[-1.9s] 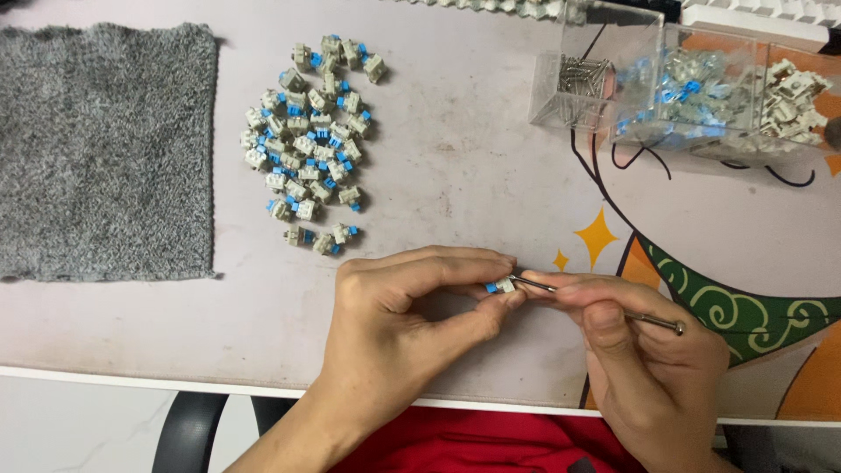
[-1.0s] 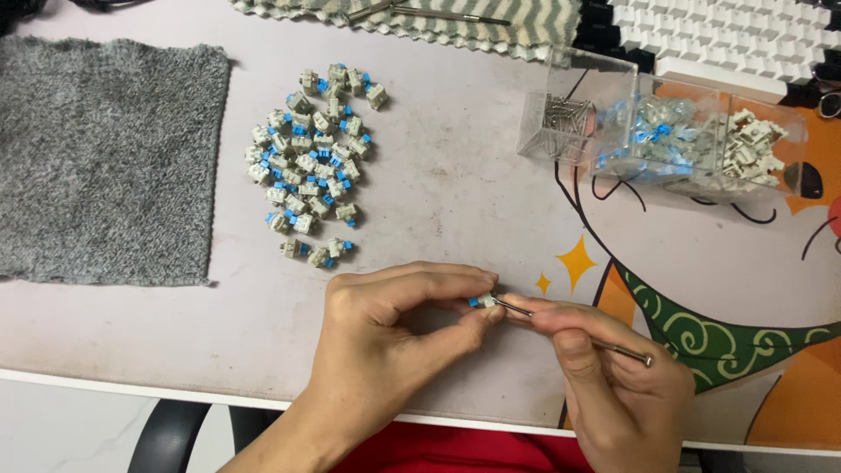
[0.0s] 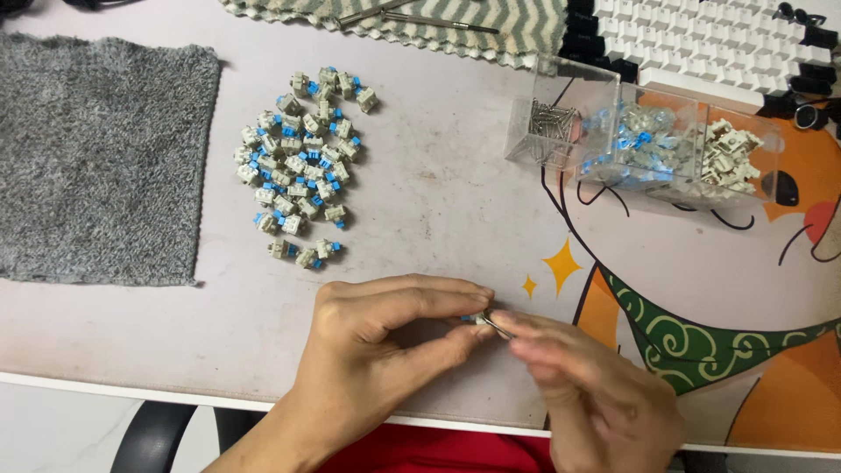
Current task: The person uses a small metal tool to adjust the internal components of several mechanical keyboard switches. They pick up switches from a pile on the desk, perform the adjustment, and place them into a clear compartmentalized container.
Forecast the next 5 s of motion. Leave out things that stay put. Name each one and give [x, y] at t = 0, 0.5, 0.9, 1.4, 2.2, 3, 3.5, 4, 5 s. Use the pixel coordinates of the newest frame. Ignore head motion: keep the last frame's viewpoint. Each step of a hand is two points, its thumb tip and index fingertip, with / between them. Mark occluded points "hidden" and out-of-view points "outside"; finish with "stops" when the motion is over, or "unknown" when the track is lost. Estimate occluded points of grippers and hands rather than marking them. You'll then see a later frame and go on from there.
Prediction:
small metal screwdriver: [539, 352] [572, 356] [579, 340] [565, 320] [558, 396] [609, 353] [573, 311] [552, 290] [571, 283]
keyboard switch with white base: [480, 319] [479, 320] [486, 325] [493, 318] [507, 318] [519, 320] [512, 309] [515, 301] [521, 284]
left hand: [483, 333]/[483, 311] [490, 334]/[486, 312] [490, 335]/[495, 318] [492, 341]/[490, 308] [499, 335]/[512, 315] [501, 338]/[518, 311] [506, 339]/[514, 297] [500, 348]/[520, 295] [509, 315]/[529, 280]
right hand: [536, 361]/[508, 343] [547, 344]/[511, 338] [553, 334]/[519, 331] [524, 327]/[496, 304] [512, 336]/[515, 309] [517, 333]/[528, 322] [504, 326]/[515, 294] [495, 304]/[483, 283] [519, 295]/[497, 284]

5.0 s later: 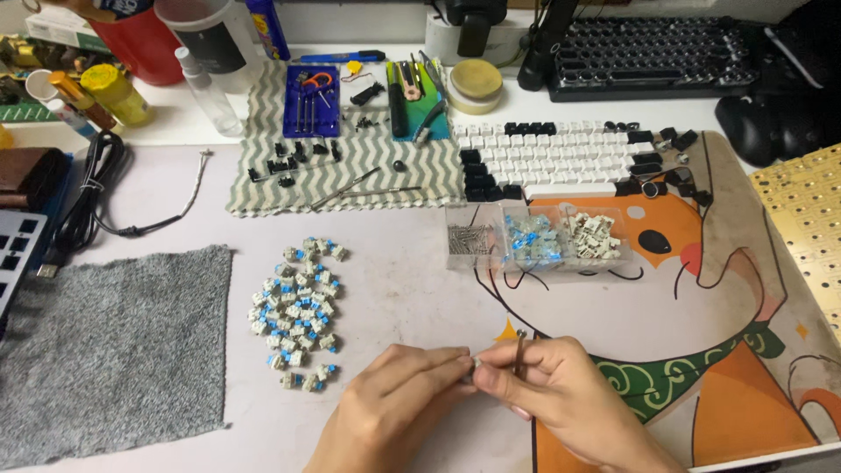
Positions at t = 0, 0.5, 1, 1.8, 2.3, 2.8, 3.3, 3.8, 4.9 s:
small metal screwdriver: [519, 355] [541, 338] [546, 240] [658, 230] [658, 232] [654, 238] [650, 238] [686, 255] [492, 360]
keyboard switch with white base: [474, 365] [503, 351] [517, 224] [635, 215] hidden hidden hidden hidden hidden
clear switch top with blue stem: hidden [458, 366] [449, 359] [456, 317] hidden hidden hidden hidden hidden
left hand: [463, 392]/[468, 361] [460, 386]/[459, 359] [453, 378]/[451, 355] [459, 331]/[462, 298] [518, 253]/[526, 223] [512, 226]/[546, 197] [434, 237]/[454, 215] [342, 363]/[337, 349] [402, 376]/[434, 335]
right hand: [480, 374]/[466, 370] [513, 360]/[493, 354] [516, 240]/[512, 211] [634, 230]/[650, 208] [641, 229]/[634, 217] [638, 237]/[632, 224] [634, 240]/[625, 224] [665, 249]/[650, 230] [484, 370]/[477, 338]

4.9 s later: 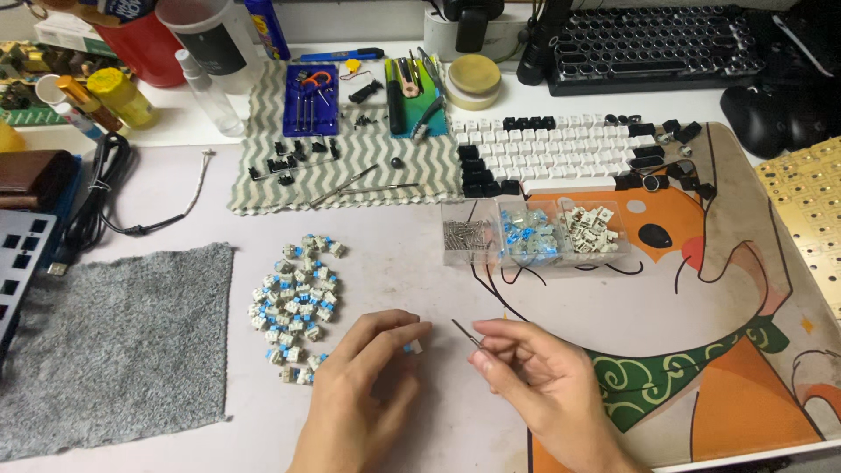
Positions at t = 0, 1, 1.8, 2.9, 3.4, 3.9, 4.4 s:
small metal screwdriver: [490, 353] [490, 384] [492, 391] [485, 394] [483, 399] [480, 396] [478, 408]
keyboard switch with white base: [413, 347] [427, 372] [430, 374] [428, 380] [424, 385] [430, 382] [430, 392]
left hand: [400, 368]/[430, 329] [437, 392]/[431, 356] [437, 389]/[437, 364] [433, 387]/[439, 372] [430, 391]/[434, 376] [432, 392]/[443, 377] [438, 403]/[447, 391]
right hand: [481, 363]/[475, 331] [464, 386]/[448, 373] [465, 389]/[449, 362] [458, 396]/[449, 386] [457, 397]/[486, 426] [459, 395]/[456, 390] [456, 403]/[463, 400]

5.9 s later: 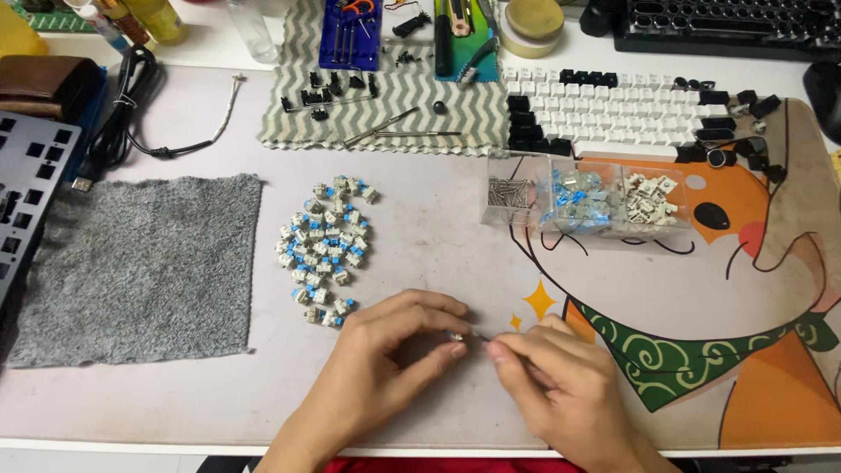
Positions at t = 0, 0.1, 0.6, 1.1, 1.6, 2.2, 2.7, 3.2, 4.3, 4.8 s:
small metal screwdriver: [520, 359] [522, 359] [520, 362] [516, 364] [515, 365] [516, 371] [517, 375] [518, 368] [505, 356] [538, 349]
keyboard switch with white base: [457, 336] [456, 335] [460, 344] [462, 345] [461, 349] [458, 349] [458, 349] [461, 352] [462, 352] [472, 359]
left hand: [463, 348]/[471, 336] [463, 349]/[468, 334] [463, 359]/[468, 335] [471, 354]/[472, 339] [470, 359]/[469, 340] [469, 359]/[466, 345] [469, 356]/[465, 345] [469, 361]/[472, 348] [468, 363]/[465, 350] [481, 369]/[469, 355]
right hand: [494, 348]/[496, 352] [499, 348]/[495, 344] [493, 359]/[487, 342] [484, 354]/[479, 343] [483, 355]/[479, 346] [480, 356]/[474, 348] [480, 360]/[475, 353] [484, 364]/[487, 366] [496, 369]/[494, 342] [528, 347]/[535, 334]

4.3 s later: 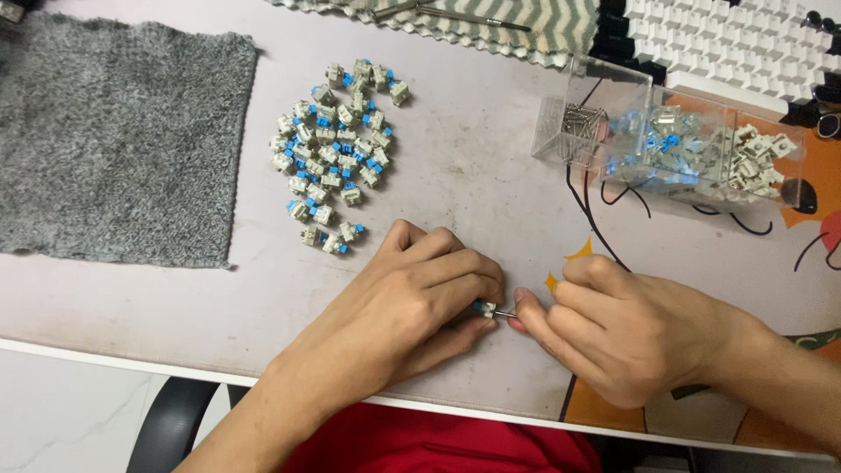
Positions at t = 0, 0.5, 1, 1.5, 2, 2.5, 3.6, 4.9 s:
small metal screwdriver: [532, 319] [576, 319] [559, 325] [415, 317] [472, 318] [533, 318] [717, 179] hidden
keyboard switch with white base: [486, 309] [498, 319] [465, 238] [333, 174] [415, 212] [426, 214] [448, 228] hidden
clear switch top with blue stem: hidden hidden [476, 301] [476, 301] [476, 301] hidden [657, 140] hidden
left hand: [492, 322]/[491, 307] [507, 332]/[495, 313] [463, 253]/[462, 233] [324, 188]/[333, 177] [419, 236]/[405, 203] [426, 235]/[424, 203] [448, 251]/[447, 217] [487, 294]/[508, 282]
right hand: [520, 331]/[522, 301] [564, 314]/[575, 301] [512, 325]/[522, 304] [405, 294]/[397, 297] [633, 111]/[646, 107] [497, 307]/[502, 284] [638, 202]/[655, 157] [748, 184]/[755, 156]

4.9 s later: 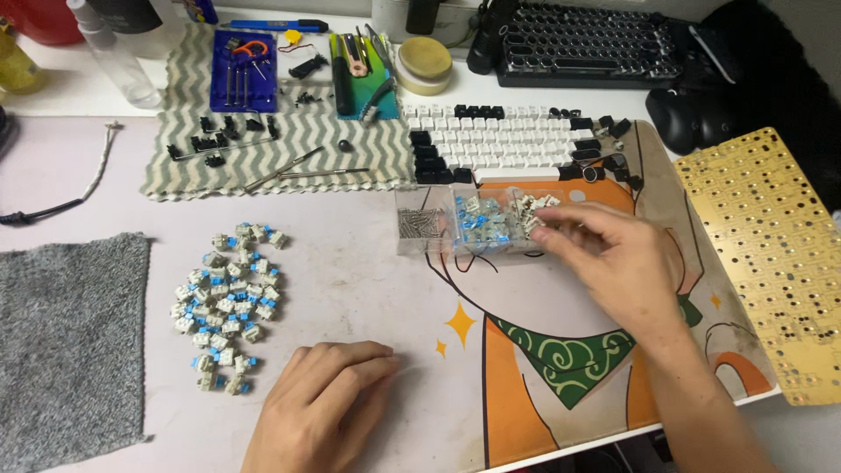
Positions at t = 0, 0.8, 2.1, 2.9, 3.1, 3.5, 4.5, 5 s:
keyboard switch with white base: hidden hidden [359, 353] [359, 336] [374, 354] [375, 365] [378, 376] [376, 373]
left hand: [382, 379]/[396, 363] [176, 383]/[176, 341] [372, 367]/[371, 331] [360, 350]/[370, 322] [386, 371]/[376, 349] [390, 385]/[379, 352] [391, 388]/[390, 367] [390, 386]/[390, 367]
right hand: [537, 236]/[536, 217] [535, 235]/[529, 212] [423, 386]/[399, 349] [422, 377]/[416, 367] [429, 370]/[421, 365] [425, 378]/[413, 368] [420, 385]/[408, 377] [420, 383]/[410, 374]

